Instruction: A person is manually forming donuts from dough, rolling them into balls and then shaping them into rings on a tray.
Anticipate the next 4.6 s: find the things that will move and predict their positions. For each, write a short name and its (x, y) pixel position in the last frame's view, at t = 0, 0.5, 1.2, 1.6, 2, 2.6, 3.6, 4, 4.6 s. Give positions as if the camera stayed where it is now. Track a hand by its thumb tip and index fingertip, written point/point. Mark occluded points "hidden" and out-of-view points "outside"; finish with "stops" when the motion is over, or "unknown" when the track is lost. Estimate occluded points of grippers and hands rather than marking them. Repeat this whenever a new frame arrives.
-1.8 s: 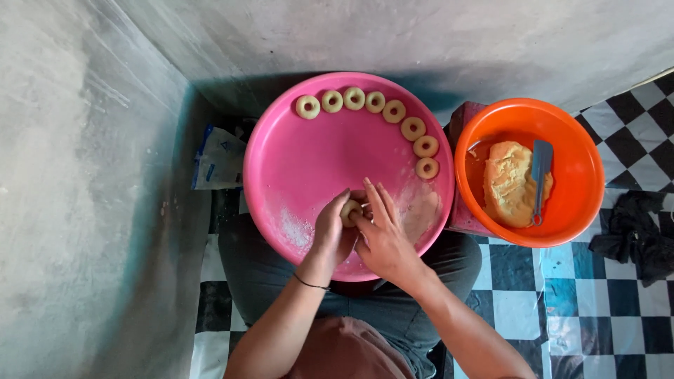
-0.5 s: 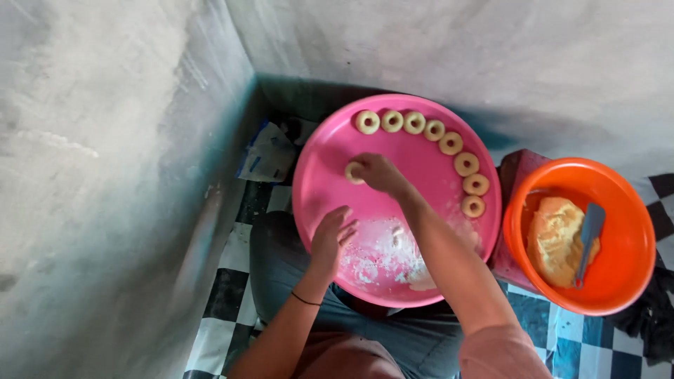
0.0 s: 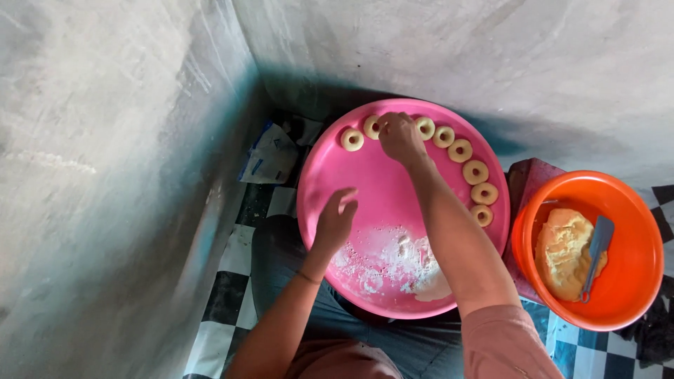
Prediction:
left hand: (357, 201)/(356, 188) (352, 158)/(350, 145) (352, 151)/(353, 145) (352, 151)/(353, 140) (352, 151)/(353, 143) (285, 202)/(296, 202) (305, 208)/(309, 208) (294, 217)/(282, 193) (306, 220)/(294, 195)
right hand: (379, 129)/(376, 123) (383, 144)/(378, 130) (380, 145)/(375, 133) (382, 144)/(376, 129) (373, 155)/(374, 125) (479, 304)/(493, 295) (435, 301)/(427, 294) stops

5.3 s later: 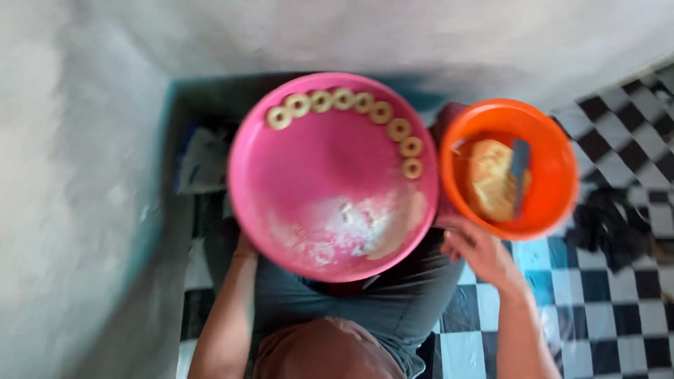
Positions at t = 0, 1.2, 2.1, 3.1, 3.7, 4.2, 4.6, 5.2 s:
round pink plastic tray: (333, 177) (361, 197) stops
small piece of dough: hidden hidden hidden (578, 193) (373, 223) (363, 215) (354, 208) hidden
left hand: (271, 201)/(273, 196) (515, 262)/(506, 253) (507, 261)/(505, 252) (524, 265)/(531, 250) (355, 189)/(369, 199) (318, 175)/(348, 155) (343, 182)/(359, 179) (360, 191)/(378, 189)
right hand: (450, 237)/(442, 223) (476, 179)/(480, 171) (501, 181)/(500, 175) (603, 176)/(595, 166) (383, 203)/(386, 171) (336, 208)/(345, 174) (359, 158)/(378, 131) (356, 179)/(350, 153)

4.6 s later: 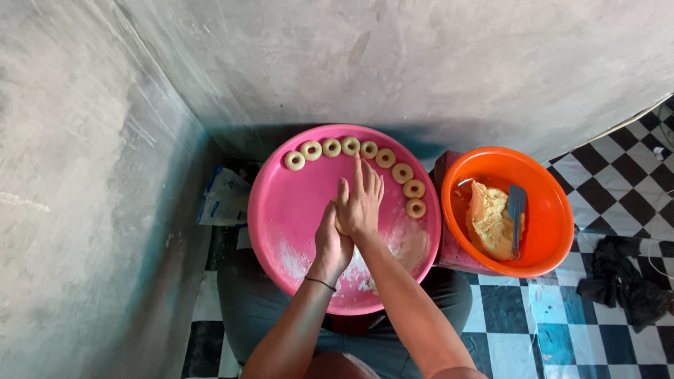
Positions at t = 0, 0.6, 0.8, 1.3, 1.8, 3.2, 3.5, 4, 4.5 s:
left hand: (330, 203)/(344, 199) (344, 208)/(359, 205) (318, 202)/(341, 188) (333, 207)/(348, 202) (343, 202)/(355, 196) (351, 211)/(369, 206) (350, 212)/(356, 197) (303, 204)/(335, 179) (341, 204)/(355, 213)
right hand: (341, 179)/(356, 155) (335, 196)/(329, 174) (339, 198)/(335, 176) (346, 195)/(352, 168) (349, 202)/(349, 174) (364, 183)/(367, 159) (364, 184)/(358, 165) (310, 250)/(317, 205) (360, 193)/(362, 169)

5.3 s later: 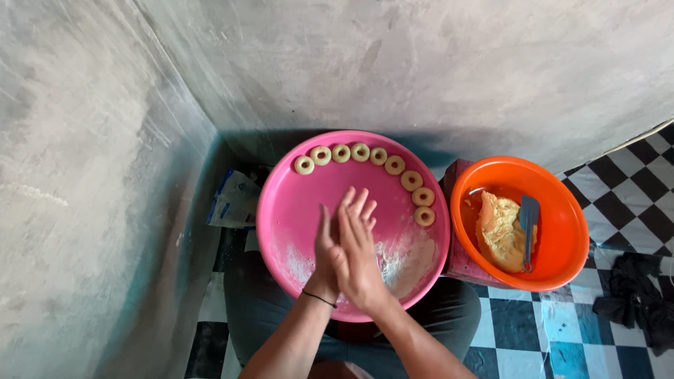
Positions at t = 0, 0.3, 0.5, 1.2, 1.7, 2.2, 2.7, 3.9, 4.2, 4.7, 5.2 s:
small piece of dough: hidden (360, 244) (357, 237) (352, 231) (348, 227) (363, 236) hidden hidden hidden hidden hidden
left hand: (320, 209)/(352, 190) (347, 222)/(365, 216) (337, 206)/(353, 217) (321, 210)/(357, 190) (334, 202)/(345, 204) (364, 233)/(362, 229) (339, 210)/(335, 197) (338, 210)/(338, 194) stops
right hand: (329, 253)/(339, 210) (361, 195)/(379, 167) (378, 195)/(374, 172) (333, 250)/(344, 212) (373, 209)/(371, 191) (362, 249)/(367, 232) (387, 204)/(379, 195) (363, 215)/(362, 212) (371, 202)/(368, 192) (346, 202)/(349, 182) (363, 212)/(364, 210)

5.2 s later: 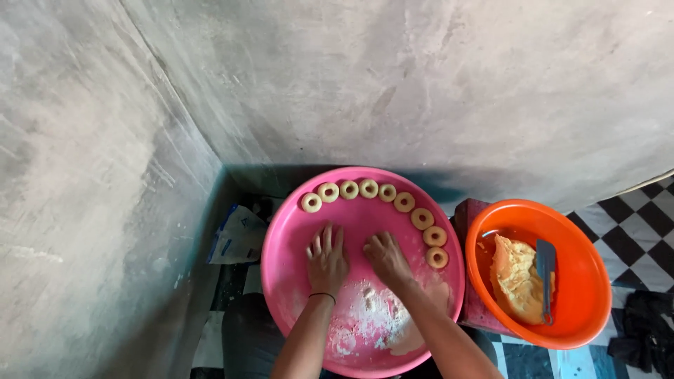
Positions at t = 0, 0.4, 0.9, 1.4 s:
small piece of dough: hidden (397, 264) (374, 292) (343, 330)
left hand: (339, 251)/(342, 232) (342, 247)/(339, 232) (358, 258)/(370, 276) (315, 269)/(349, 239)
right hand: (365, 251)/(365, 248) (412, 249)/(404, 240) (386, 317)/(382, 288) (329, 347)/(339, 283)

